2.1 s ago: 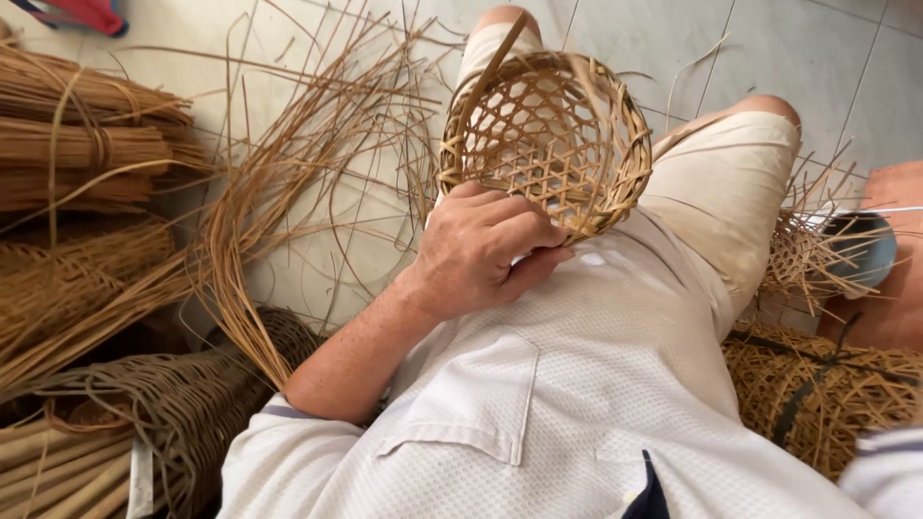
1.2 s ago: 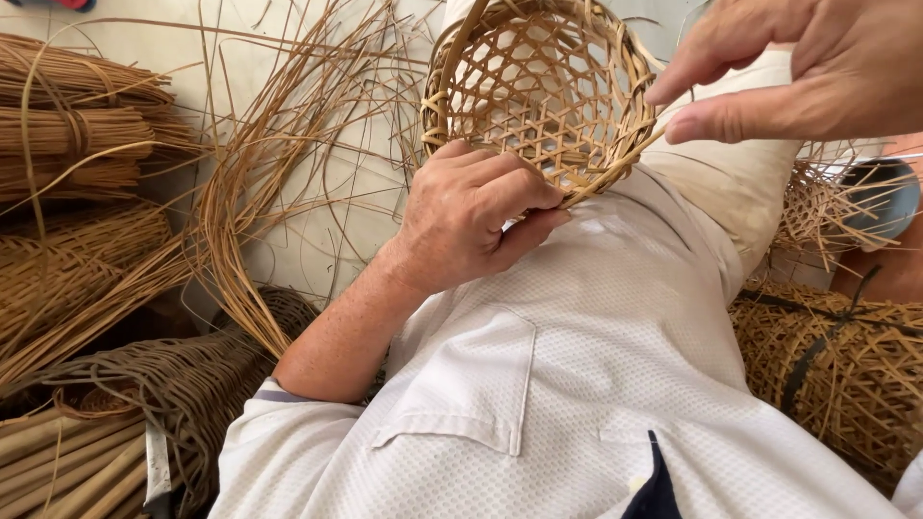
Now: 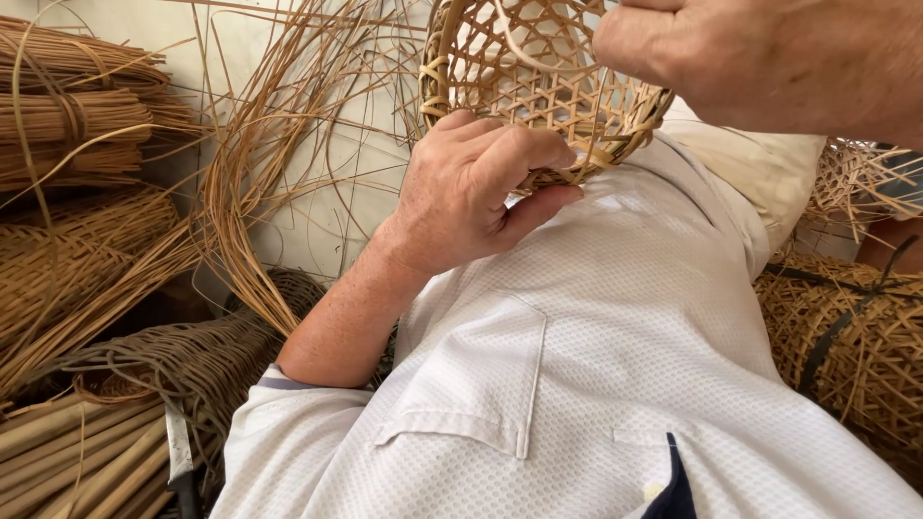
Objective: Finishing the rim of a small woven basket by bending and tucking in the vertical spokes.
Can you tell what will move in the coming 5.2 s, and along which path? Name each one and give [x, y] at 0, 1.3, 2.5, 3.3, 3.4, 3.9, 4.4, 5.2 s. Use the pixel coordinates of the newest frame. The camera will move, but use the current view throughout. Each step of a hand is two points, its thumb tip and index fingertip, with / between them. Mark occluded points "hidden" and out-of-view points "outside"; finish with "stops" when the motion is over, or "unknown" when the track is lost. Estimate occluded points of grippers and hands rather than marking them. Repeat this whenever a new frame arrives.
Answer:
small round open-weave basket: [541, 72] [542, 63] [555, 79] [546, 69] [546, 66] [530, 67] [528, 60] [510, 67]
long thin pale binding strip: [531, 61] [555, 51] [592, 79] [598, 173] [601, 181] [622, 161] [614, 166] [620, 159]
left hand: [581, 186]/[559, 157] [586, 185]/[551, 172] [585, 205]/[591, 147] [580, 178]/[568, 134] [576, 178]/[567, 144] [572, 165]/[560, 138] [574, 165]/[556, 139] [543, 124]/[527, 105]
right hand: [643, 39]/[655, 66] [588, 58]/[610, 63] [611, 195]/[661, 198] [611, 180]/[636, 208] [627, 193]/[645, 215] [641, 178]/[649, 186] [640, 205]/[657, 207] [791, 339]/[769, 348]

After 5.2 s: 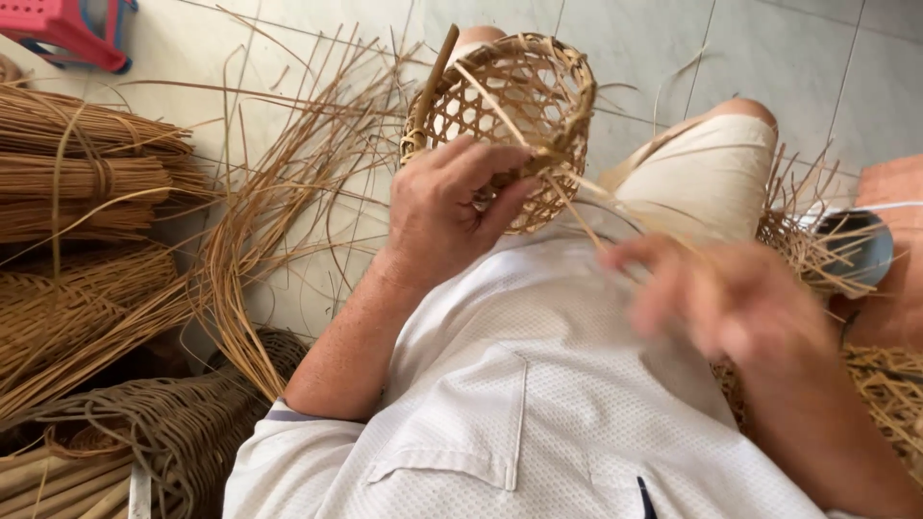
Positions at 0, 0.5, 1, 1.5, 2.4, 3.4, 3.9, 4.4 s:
small round open-weave basket: [502, 127] [368, 82] [523, 125] [536, 137] [537, 135] [527, 136] stops
long thin pale binding strip: [591, 202] [591, 198] [592, 194] [588, 225] [600, 227] [589, 231] [595, 225] [587, 232]
left hand: [529, 174]/[516, 158] [405, 101]/[391, 90] [552, 204]/[541, 185] [573, 227]/[559, 195] [578, 250]/[569, 203] [556, 227]/[546, 206] [561, 227]/[559, 197] [554, 223]/[560, 196]

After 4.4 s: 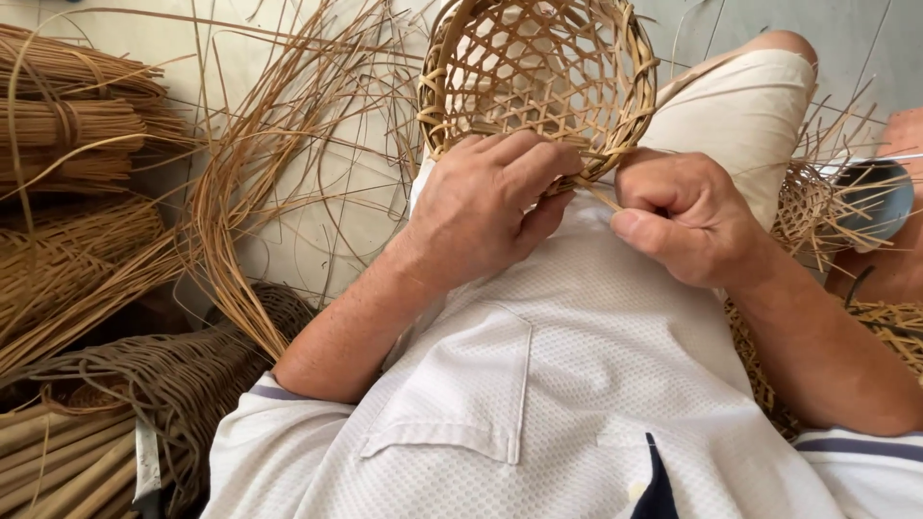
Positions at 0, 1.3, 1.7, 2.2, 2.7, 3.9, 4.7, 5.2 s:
small round open-weave basket: [538, 81] [546, 93] [548, 96] [545, 91] [542, 93] [554, 93] [525, 102] [527, 99]
long thin pale binding strip: [603, 198] [593, 167] [590, 171] [579, 174] [579, 175] [595, 142] [664, 210] [606, 140]
left hand: [567, 187]/[575, 157] [598, 201]/[562, 182] [598, 202]/[580, 182] [586, 198]/[570, 175] [580, 192]/[565, 180] [587, 189]/[577, 159] [545, 174]/[528, 153] [541, 172]/[524, 146]
right hand: [620, 226]/[666, 241] [613, 150]/[627, 157] [611, 152]/[624, 163] [596, 151]/[611, 162] [594, 155]/[610, 170] [595, 120]/[607, 128] [728, 283]/[733, 298] unknown

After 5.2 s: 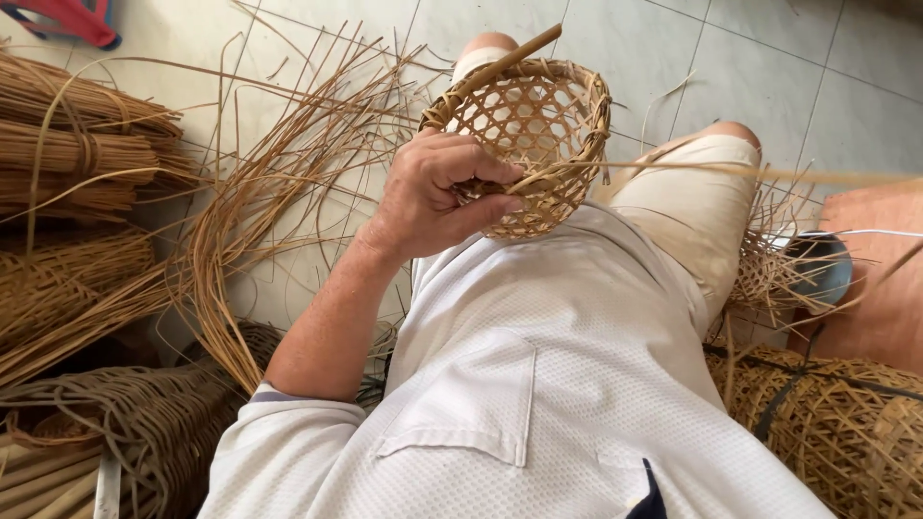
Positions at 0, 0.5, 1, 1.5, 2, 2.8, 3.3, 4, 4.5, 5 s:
small round open-weave basket: [519, 144] [520, 141] [524, 142] [529, 147] [531, 144] [543, 141] [538, 140] [522, 129] [509, 128] [536, 131]
long thin pale binding strip: [587, 186] [522, 103] [613, 96] [616, 79] [549, 134] [500, 153] [539, 149] [644, 256] [643, 245] [643, 227]
left hand: [529, 206]/[514, 184] [528, 211]/[509, 192] [539, 217]/[527, 202] [545, 230]/[536, 208] [549, 234]/[541, 218] [554, 235]/[540, 222] [553, 216]/[529, 205] [531, 176]/[507, 170] [530, 180]/[516, 141] [545, 200]/[540, 166]

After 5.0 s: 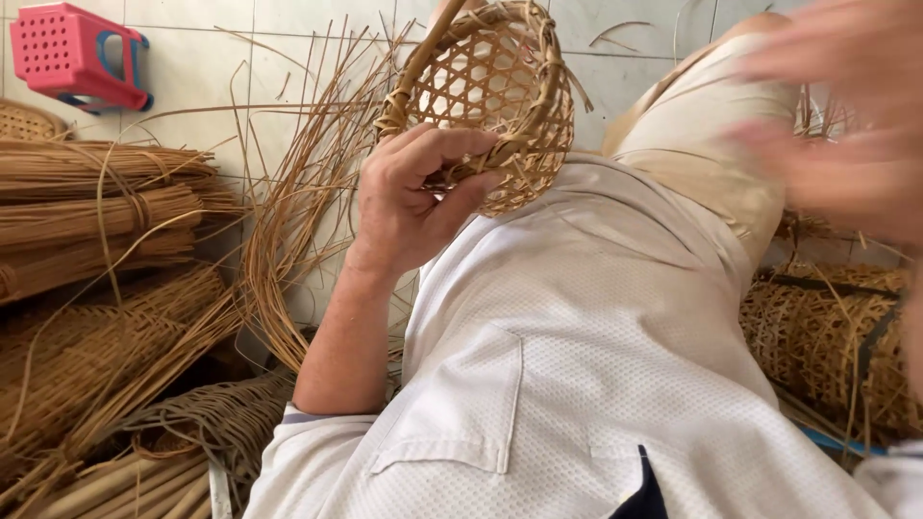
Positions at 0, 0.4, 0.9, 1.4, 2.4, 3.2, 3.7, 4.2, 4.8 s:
small round open-weave basket: [479, 107] [473, 116] [478, 114] [469, 115] [498, 156] [500, 187] [497, 189] [501, 192] [510, 179]
long thin pale binding strip: [620, 187] [586, 247] [588, 245] [584, 240] [511, 219] [503, 222] [524, 238] [524, 237] [557, 212]
left hand: [507, 179]/[492, 143] [510, 188]/[496, 159] [524, 198]/[513, 171] [519, 202]/[512, 186] [468, 172]/[467, 135] [446, 170]/[449, 133] [469, 181]/[470, 146] [478, 185]/[480, 147] [504, 184]/[497, 141]
right hand: [658, 145]/[667, 96] [542, 162]/[531, 114] [550, 175]/[546, 135] [593, 172]/[552, 125] [575, 148]/[532, 123] [514, 102]/[513, 111] [529, 141]/[503, 127] [539, 148]/[514, 137] [575, 209]/[542, 220]

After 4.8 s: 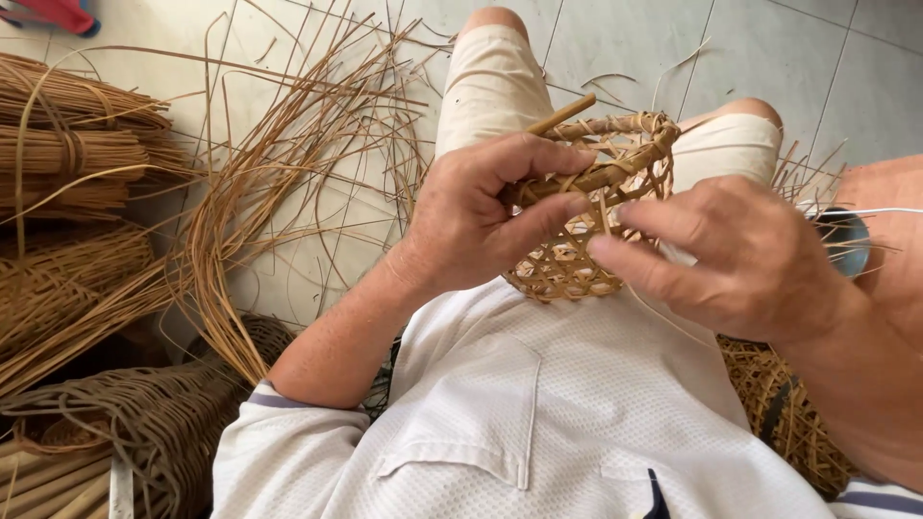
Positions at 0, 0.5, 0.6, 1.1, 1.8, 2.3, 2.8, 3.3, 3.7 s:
small round open-weave basket: [588, 205] [564, 179] [564, 154] [546, 147] [543, 145] [557, 134] [494, 132] [508, 127] [522, 135]
long thin pale binding strip: [611, 242] [836, 261] [839, 259] [815, 217] [814, 175] [806, 178] [774, 157] [764, 302] [607, 94]
left hand: [581, 208]/[585, 165] [599, 226]/[601, 183] [599, 233]/[602, 177] [580, 231]/[567, 212] [573, 246]/[569, 181] [545, 253]/[538, 189] [568, 263]/[574, 199] [568, 231]/[555, 202] [559, 246]/[557, 226]
right hand: [626, 242]/[598, 247] [760, 274]/[681, 301] [769, 255]/[688, 296] [740, 231]/[722, 291] [791, 184]/[755, 259] [790, 183]/[768, 250] [687, 172]/[693, 238] [668, 282]/[655, 314] [652, 80]/[641, 160]

